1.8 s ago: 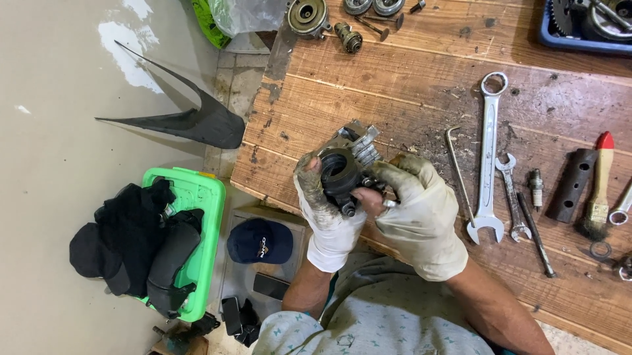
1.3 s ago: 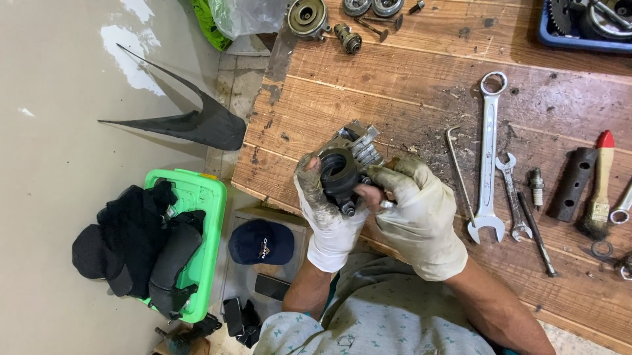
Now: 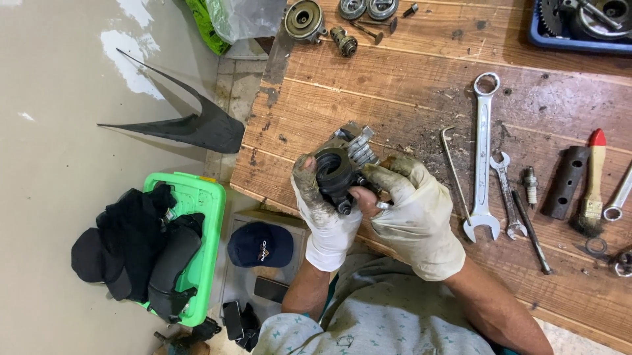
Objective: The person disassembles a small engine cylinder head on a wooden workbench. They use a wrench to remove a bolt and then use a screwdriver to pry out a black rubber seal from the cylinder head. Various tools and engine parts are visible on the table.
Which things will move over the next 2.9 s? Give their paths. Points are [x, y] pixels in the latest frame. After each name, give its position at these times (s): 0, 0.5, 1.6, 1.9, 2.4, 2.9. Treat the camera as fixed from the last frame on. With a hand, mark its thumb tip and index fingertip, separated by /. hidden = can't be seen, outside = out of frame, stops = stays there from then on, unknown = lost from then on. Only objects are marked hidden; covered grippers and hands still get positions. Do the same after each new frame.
metal cylinder head with black rubber intake: [342, 168] [340, 170] [338, 170] [339, 169] [341, 170] [357, 175]
long dark bolt: [360, 180] hidden hidden [363, 181] [338, 178] [346, 184]
left hand: [358, 176]/[305, 159] [363, 179]/[307, 159] [349, 186]/[292, 180] [346, 190]/[284, 187] [356, 188]/[285, 174] [368, 191]/[297, 168]
right hand: [355, 186]/[369, 168] [357, 185]/[361, 174] [358, 188]/[360, 177] [374, 194]/[378, 172] [503, 221]/[527, 191] [545, 208]/[602, 192]

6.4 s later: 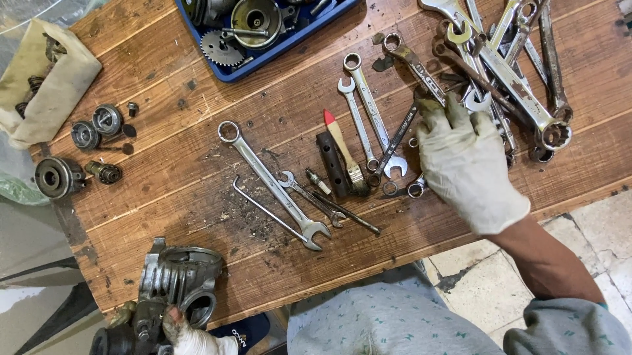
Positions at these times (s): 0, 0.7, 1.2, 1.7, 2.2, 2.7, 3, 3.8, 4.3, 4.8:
metal cylinder head with black rubber intake: hidden hidden [152, 300] [137, 333] [136, 330] [146, 322] [150, 321] [154, 316] [150, 318] [169, 302]
long dark bolt: hidden hidden [178, 307] [170, 333] [171, 329] [175, 319] hidden hidden [181, 319] [181, 317]
small silver combination wrench: hidden hidden hidden [218, 323] [198, 312] [205, 332] [195, 351] [206, 342] [202, 327] [202, 324]

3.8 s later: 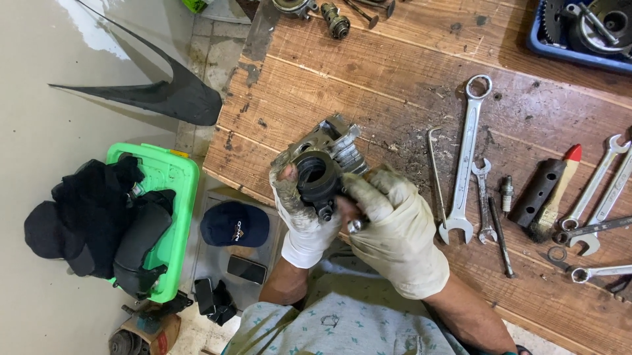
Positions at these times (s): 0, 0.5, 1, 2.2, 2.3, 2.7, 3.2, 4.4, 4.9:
small silver combination wrench: [357, 225] [362, 211] [364, 208] [362, 212] [364, 208] [364, 207] [362, 217] [364, 218] [356, 223]
left hand: [343, 200]/[293, 170] [345, 192]/[293, 172] [339, 187]/[297, 172] [341, 182]/[291, 160] [342, 182]/[291, 159] [353, 193]/[295, 167] [349, 185]/[295, 162] stops
right hand: [342, 199]/[350, 179] [329, 197]/[360, 172] [332, 197]/[364, 169] [334, 200]/[357, 169] [341, 193]/[355, 175] [335, 196]/[362, 170] [346, 191]/[352, 178] [347, 191]/[354, 178] [349, 199]/[344, 181]

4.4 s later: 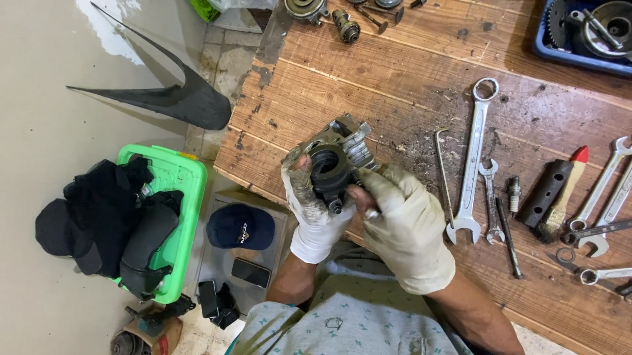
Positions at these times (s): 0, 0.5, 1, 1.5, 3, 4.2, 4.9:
long dark bolt: [357, 181] [358, 184] [359, 186] [360, 188] [491, 126] [416, 135] [407, 133]
small silver combination wrench: [372, 213] [364, 217] [367, 222] [393, 249] [573, 121] [479, 124] [466, 128]
right hand: [356, 187]/[363, 174] [358, 195]/[354, 176] [358, 196]/[350, 175] [384, 204]/[377, 198] [523, 120]/[525, 104] [440, 129]/[440, 112] [430, 133]/[429, 123]

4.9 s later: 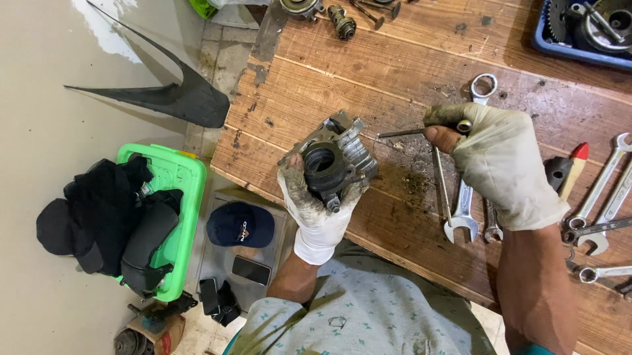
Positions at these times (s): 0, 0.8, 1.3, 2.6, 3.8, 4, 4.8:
metal cylinder head with black rubber intake: [331, 161] [332, 162] [332, 162] [344, 165] [346, 164] [347, 161] [348, 153]
long dark bolt: [403, 132] [394, 28] [397, 34] stops
small silver combination wrench: [464, 126] [406, 44] [406, 82] [410, 197] [375, 205] stops
left hand: [364, 178]/[300, 163] [364, 178]/[300, 163] [359, 178]/[291, 164] [340, 172]/[292, 109] [356, 164]/[330, 124] [356, 161]/[330, 122] [356, 167]/[331, 125]
right hand: [427, 132]/[426, 121] [409, 45]/[402, 36] [385, 84]/[382, 73] [447, 188]/[444, 182] [384, 209]/[382, 203] [379, 207]/[370, 198] [380, 217]/[364, 194]

